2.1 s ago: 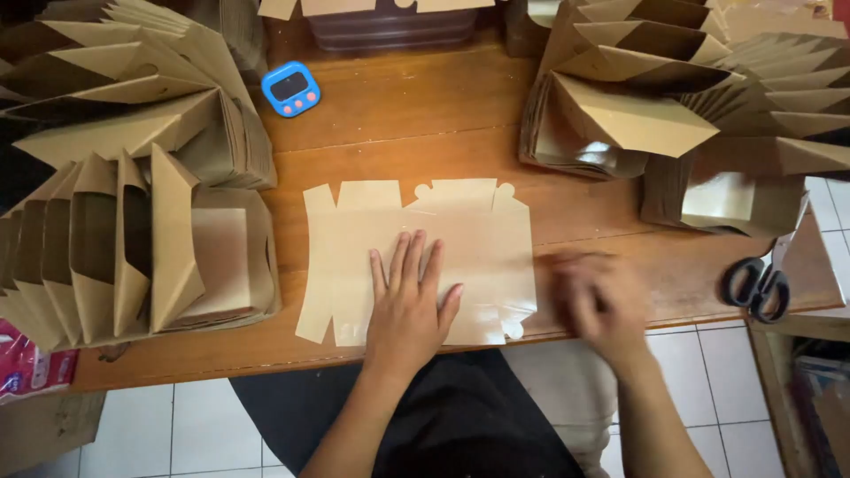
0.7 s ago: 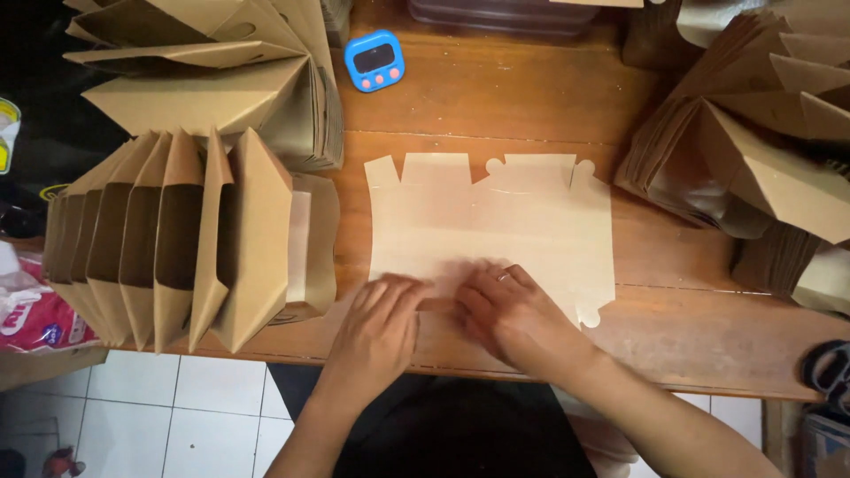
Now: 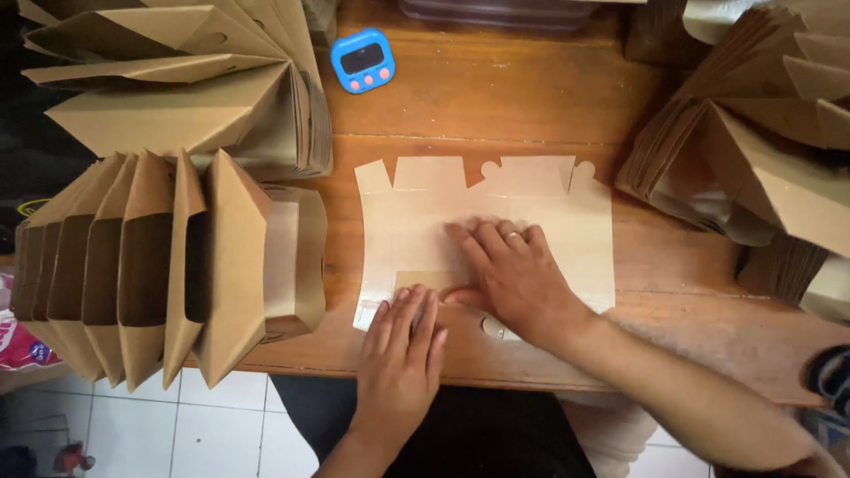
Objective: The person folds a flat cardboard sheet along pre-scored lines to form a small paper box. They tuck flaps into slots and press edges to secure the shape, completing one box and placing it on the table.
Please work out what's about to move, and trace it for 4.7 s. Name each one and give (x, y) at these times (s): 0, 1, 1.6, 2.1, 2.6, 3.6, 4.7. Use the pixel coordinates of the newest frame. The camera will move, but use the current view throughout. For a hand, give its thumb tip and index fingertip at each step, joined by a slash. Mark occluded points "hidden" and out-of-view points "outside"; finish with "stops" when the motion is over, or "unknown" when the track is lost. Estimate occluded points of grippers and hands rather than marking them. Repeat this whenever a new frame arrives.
brown die-cut cardboard box blank: (486, 244) (492, 250) (506, 252) stops
left hand: (443, 331)/(434, 296) (385, 342)/(393, 313) (396, 330)/(398, 313) (401, 305)/(398, 298) (380, 319)/(398, 291) (386, 313)/(401, 288) (415, 202)/(387, 166)
right hand: (442, 300)/(454, 224) (449, 303)/(418, 281) (460, 305)/(431, 286) (456, 307)/(429, 287) stops

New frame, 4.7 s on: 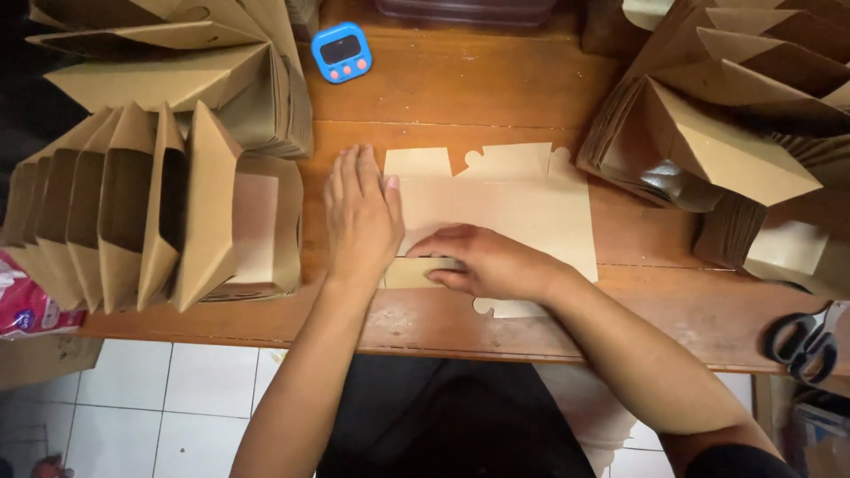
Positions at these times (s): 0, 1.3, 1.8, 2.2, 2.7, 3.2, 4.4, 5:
brown die-cut cardboard box blank: (473, 228) (472, 224) (467, 247) (464, 248) (464, 252) (466, 263) (467, 268) (466, 270)
left hand: (394, 182)/(367, 147) (398, 183)/(381, 200) (396, 189)/(385, 167) (408, 203)/(405, 161) (412, 226)/(403, 162) (428, 254)/(413, 228) (434, 258)/(420, 213) (447, 256)/(444, 218)
right hand: (426, 277)/(406, 258) (427, 280)/(407, 256) (425, 243)/(430, 220) (425, 205)/(423, 164) (435, 225)/(449, 185) (430, 234)/(432, 227) (479, 220)/(483, 183) (481, 227)/(483, 183)

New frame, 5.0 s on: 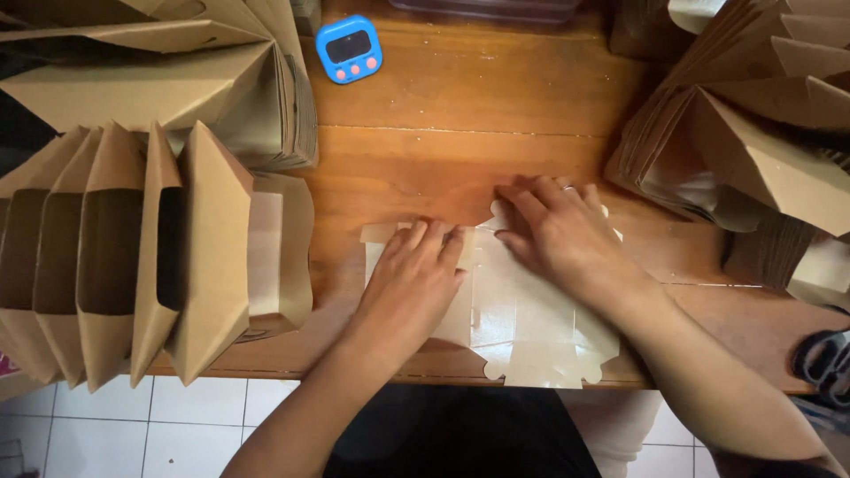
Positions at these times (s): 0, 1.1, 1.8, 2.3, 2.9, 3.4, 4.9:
left hand: (465, 276)/(462, 234) (471, 285)/(463, 232) (471, 285)/(464, 234) (476, 284)/(478, 239) (474, 283)/(478, 237) (477, 282)/(479, 238) (501, 299)/(500, 248)
right hand: (501, 243)/(502, 195) (493, 276)/(482, 246) (482, 281)/(487, 264) (490, 281)/(490, 268) (530, 253)/(546, 213) (538, 259)/(534, 251) (563, 291)/(558, 256)

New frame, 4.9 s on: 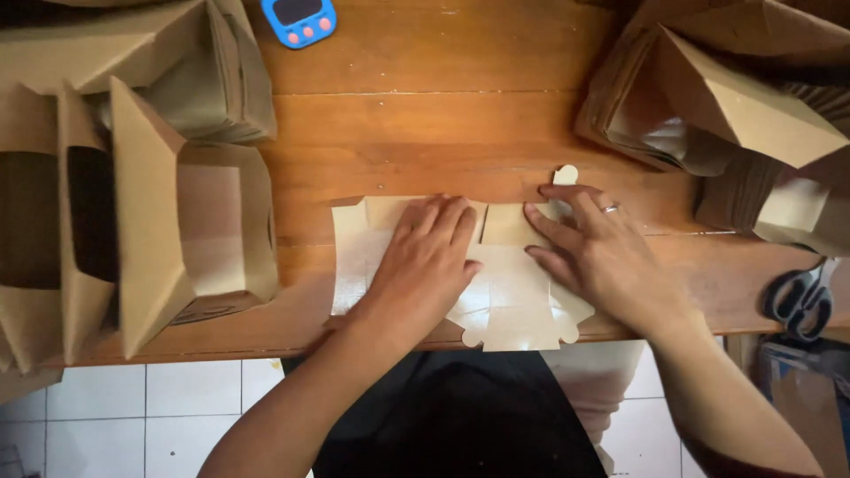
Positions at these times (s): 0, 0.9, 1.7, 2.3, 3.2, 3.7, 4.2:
brown die-cut cardboard box blank: (465, 268) (427, 268) (425, 270) (439, 254) (431, 227) (426, 233) (426, 224)
left hand: (477, 265)/(472, 214) (419, 210)/(429, 213) (422, 229)/(428, 222) (463, 307)/(449, 273) (454, 333)/(429, 287) (427, 316)/(427, 285) (472, 287)/(448, 269)
right hand: (537, 252)/(530, 218) (534, 223)/(541, 192) (545, 226)/(536, 227) (537, 233)/(549, 188) (464, 329)/(459, 281) (492, 314)/(457, 282) (486, 266)/(465, 249)

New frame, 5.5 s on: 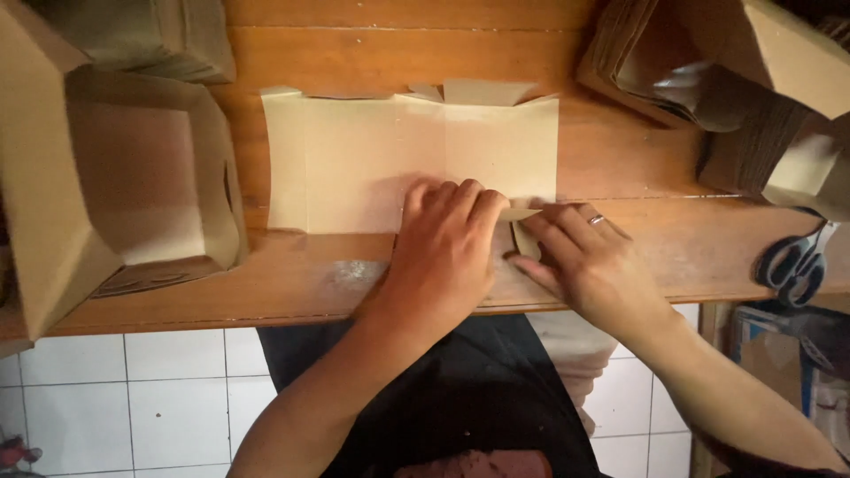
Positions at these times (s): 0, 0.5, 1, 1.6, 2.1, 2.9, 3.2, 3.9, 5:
brown die-cut cardboard box blank: (414, 170) (411, 174) (415, 154) (425, 152) (420, 141) (424, 144) (423, 142) (429, 152) (450, 136)
left hand: (481, 235)/(497, 213) (492, 248)/(501, 230) (470, 209)/(477, 157) (477, 230)/(473, 189) (442, 259)/(400, 200) (417, 198)/(401, 177) (422, 219)/(424, 184) (381, 206)/(402, 171) (408, 254)/(406, 246)
right hand: (511, 256)/(522, 224) (531, 227)/(523, 208) (539, 220)/(555, 150) (478, 228)/(477, 174) (466, 202)/(456, 172) (427, 204)/(436, 172) (434, 212)/(428, 173) (533, 137)/(542, 109) (506, 268)/(497, 230)

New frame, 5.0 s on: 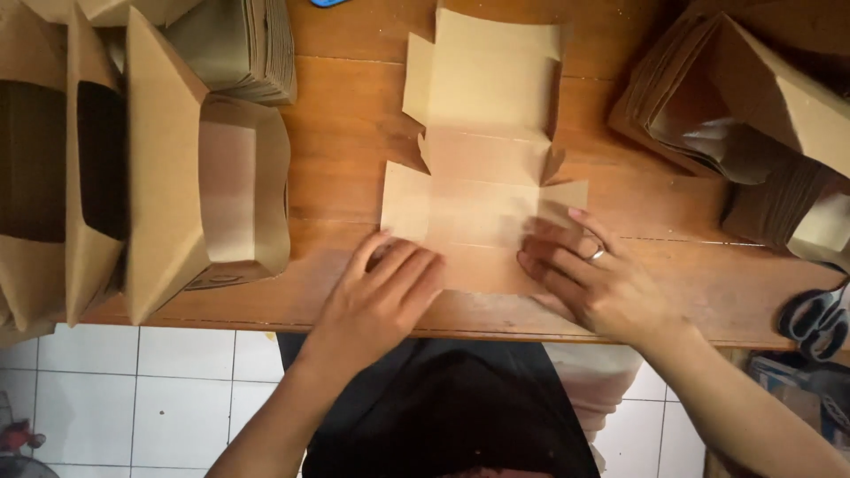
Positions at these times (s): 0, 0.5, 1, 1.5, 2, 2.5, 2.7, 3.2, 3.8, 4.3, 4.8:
brown die-cut cardboard box blank: (486, 166) (492, 168) (491, 143) (488, 142) (489, 144) (485, 181) (485, 186) (497, 175) (494, 178) (488, 171) (477, 183)
left hand: (439, 273)/(437, 265) (424, 269)/(442, 251) (458, 227)/(429, 190) (474, 280)/(472, 224) (434, 269)/(453, 210) (409, 265)/(421, 258) (371, 255)/(435, 214) (394, 237)/(438, 222) (455, 240)/(402, 236) (505, 232)/(487, 172) (501, 248)/(460, 184)
right hand: (529, 294)/(523, 258) (544, 288)/(534, 254) (523, 228)/(531, 195) (506, 264)/(513, 252) (542, 257)/(550, 244) (536, 289)/(542, 239) (556, 275)/(558, 212) (562, 265)/(553, 234) (545, 239)/(574, 251) (525, 216)/(592, 144) (574, 233)/(622, 159)

